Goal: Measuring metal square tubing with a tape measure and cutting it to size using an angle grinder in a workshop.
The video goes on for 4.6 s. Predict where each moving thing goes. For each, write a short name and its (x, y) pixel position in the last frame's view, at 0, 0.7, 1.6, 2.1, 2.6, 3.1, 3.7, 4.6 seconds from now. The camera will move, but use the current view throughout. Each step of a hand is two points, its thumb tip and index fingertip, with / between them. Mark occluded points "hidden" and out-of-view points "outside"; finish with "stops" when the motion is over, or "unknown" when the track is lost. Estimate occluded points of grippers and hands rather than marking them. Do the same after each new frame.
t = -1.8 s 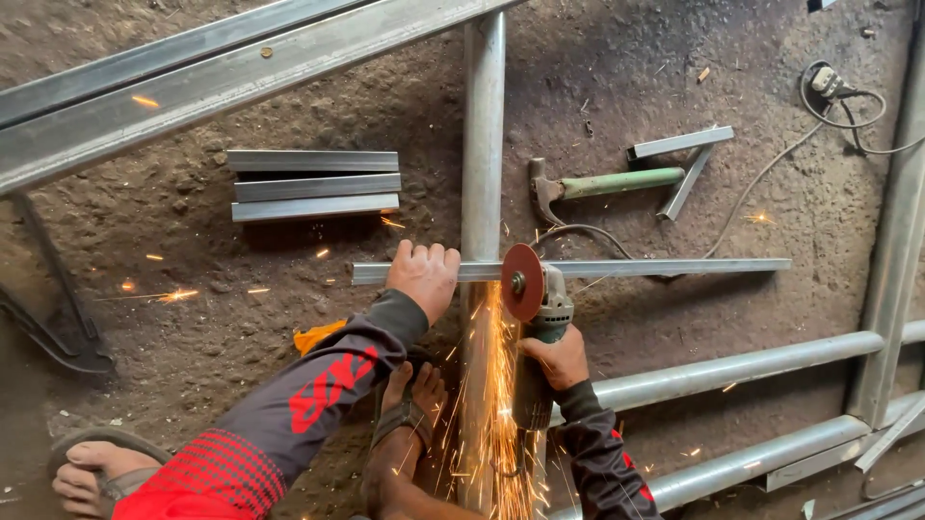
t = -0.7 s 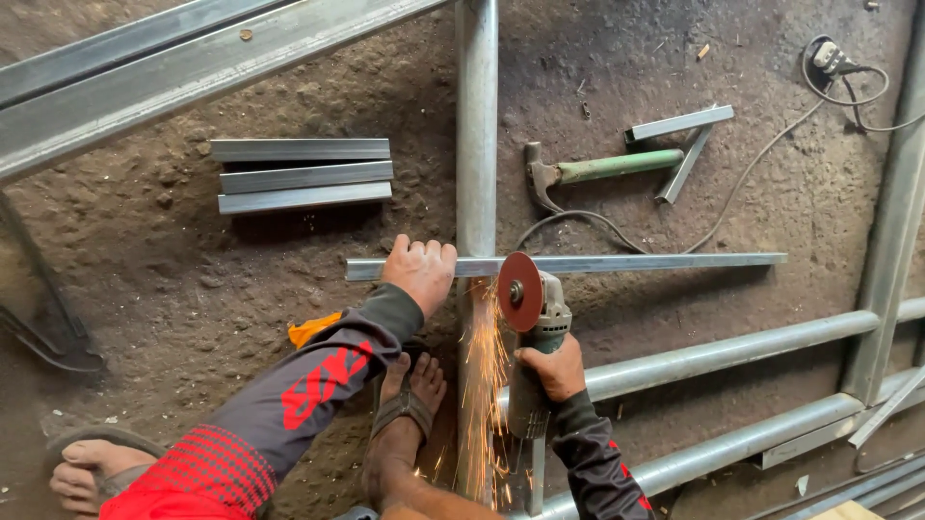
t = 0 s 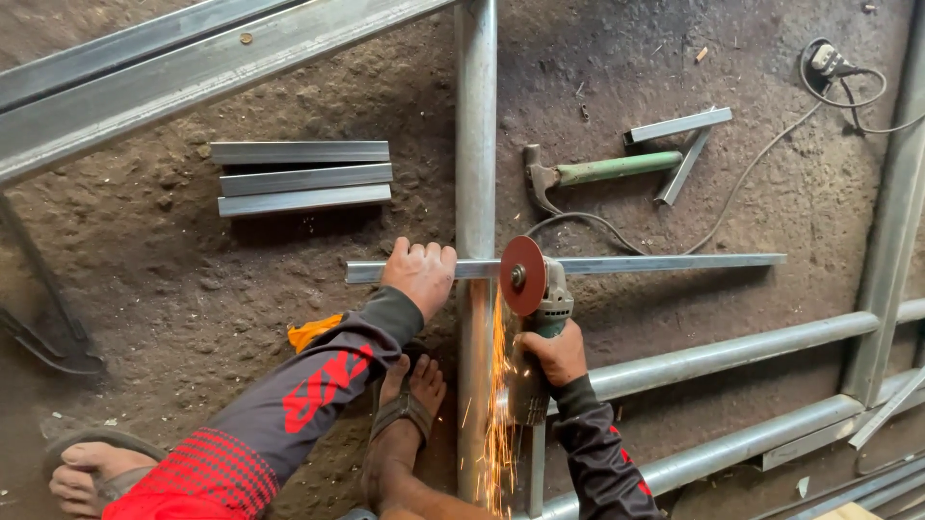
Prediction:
angle grinder with red disc: (538, 321) (538, 325) (536, 322) (544, 331) (532, 338) (534, 330) (536, 334) (532, 340)
long square metal tube: (568, 266) (567, 266) (565, 266) (564, 268) (561, 270) (561, 272) (561, 273) (644, 275)
left hand: (444, 263)/(440, 257) (455, 272)/(439, 256) (453, 277)/(440, 257) (446, 264)/(444, 258) (443, 265)/(441, 263) (441, 272)/(440, 262) (452, 281)/(440, 266) (432, 264)/(426, 260)
right hand: (513, 339)/(531, 331) (515, 341)/(531, 333) (512, 343)/(530, 334) (522, 355)/(540, 345) (508, 360)/(529, 348) (509, 351)/(528, 342) (513, 358)/(527, 347) (519, 358)/(532, 346)

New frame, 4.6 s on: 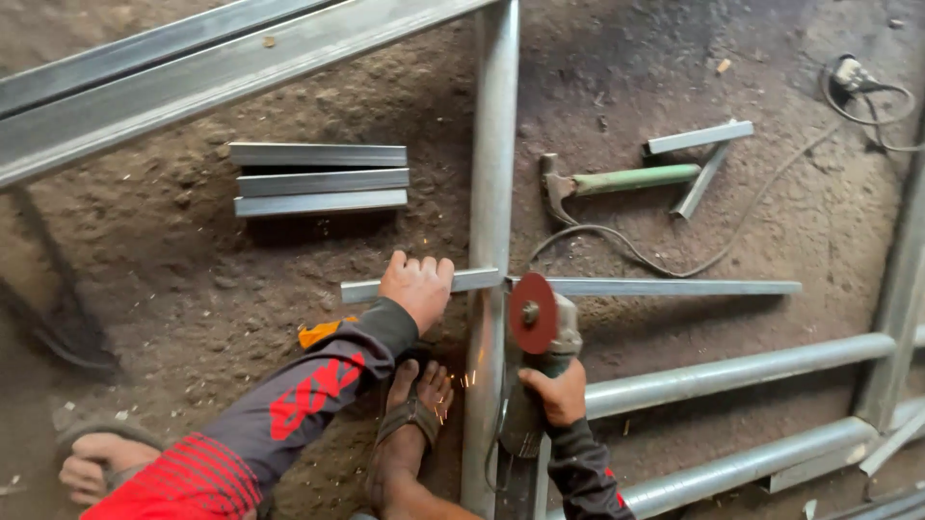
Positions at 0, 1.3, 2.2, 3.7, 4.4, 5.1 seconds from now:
angle grinder with red disc: (539, 351) (591, 460) (582, 475) (632, 430) stops
long square metal tube: (655, 287) (670, 268) (539, 257) (539, 257) (525, 253) (535, 252)
short square metal tube piece: (421, 285) (310, 234) stops
orange tape measure: (321, 334) (321, 334) (341, 359) (608, 309) (568, 290) (569, 282)
left hand: (440, 272)/(434, 267) (555, 260)/(550, 259) (335, 392)/(349, 323) (306, 248)/(301, 240) (475, 241)/(460, 235) (484, 233)/(471, 232)
right hand: (526, 368)/(538, 356) (607, 466)/(586, 436) (590, 465)/(600, 482) (577, 288)/(576, 287) (566, 267)/(588, 262) (411, 349)/(406, 330)

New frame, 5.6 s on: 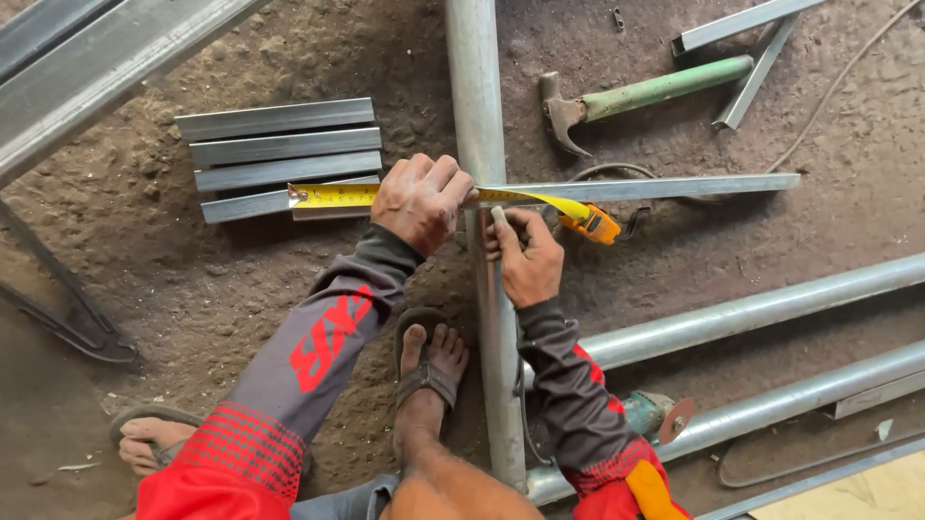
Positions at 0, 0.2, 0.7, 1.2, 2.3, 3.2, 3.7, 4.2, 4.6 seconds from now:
angle grinder with red disc: (647, 416) (647, 416) (647, 416) (647, 416) (649, 440) (579, 360) (546, 326) stops
long square metal tube: (549, 194) (548, 192) (547, 192) (544, 192) (558, 219) (558, 219) (561, 211) stops
orange tape measure: (593, 224) (590, 221) (589, 219) (601, 230) (556, 283) stops
small white chalk stick: (499, 217) (492, 207) (490, 206) (423, 300) hidden (433, 308) stops
left hand: (462, 173)/(455, 191) (459, 171)/(455, 189) (461, 171)/(454, 188) (460, 176)/(456, 189) (491, 310)/(496, 290) (508, 382)/(517, 330) (460, 237)/(439, 216) stops
right hand: (500, 221)/(496, 213) (492, 209)/(495, 208) (489, 208)/(496, 210) (425, 310)/(431, 294) (636, 424)/(630, 415) (592, 357)/(578, 314) (531, 329)/(550, 311) stops

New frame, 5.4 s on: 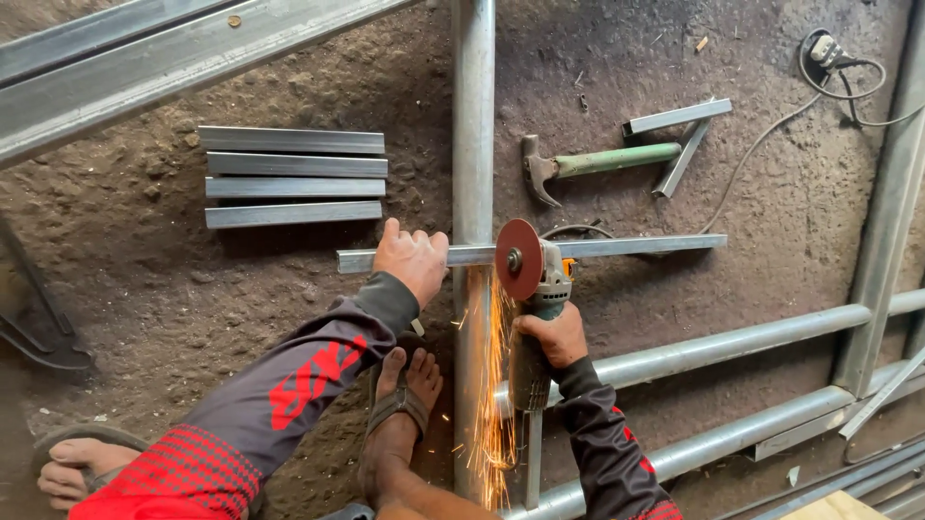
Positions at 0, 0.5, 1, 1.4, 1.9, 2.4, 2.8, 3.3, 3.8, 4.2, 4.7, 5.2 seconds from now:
angle grinder with red disc: (536, 306) (534, 319) (534, 314) (533, 316) (535, 312) (530, 329) (529, 327) (533, 316) (533, 311) (533, 310) (532, 321) (532, 318)
left hand: (442, 267)/(426, 250) (443, 268)/(426, 249) (442, 270)/(427, 248) (440, 267)/(426, 250) (463, 273)/(427, 250) (436, 247)/(432, 243) (434, 248)/(433, 244) (437, 251)/(432, 245) stops
right hand: (510, 321)/(526, 314) (507, 336)/(523, 330) (508, 332)/(524, 326) (508, 330)/(525, 324) (512, 329)/(526, 321) (504, 342)/(523, 336) (505, 343)/(522, 335) (507, 332)/(524, 325) (509, 326)/(526, 320) (510, 328)/(525, 320) stops

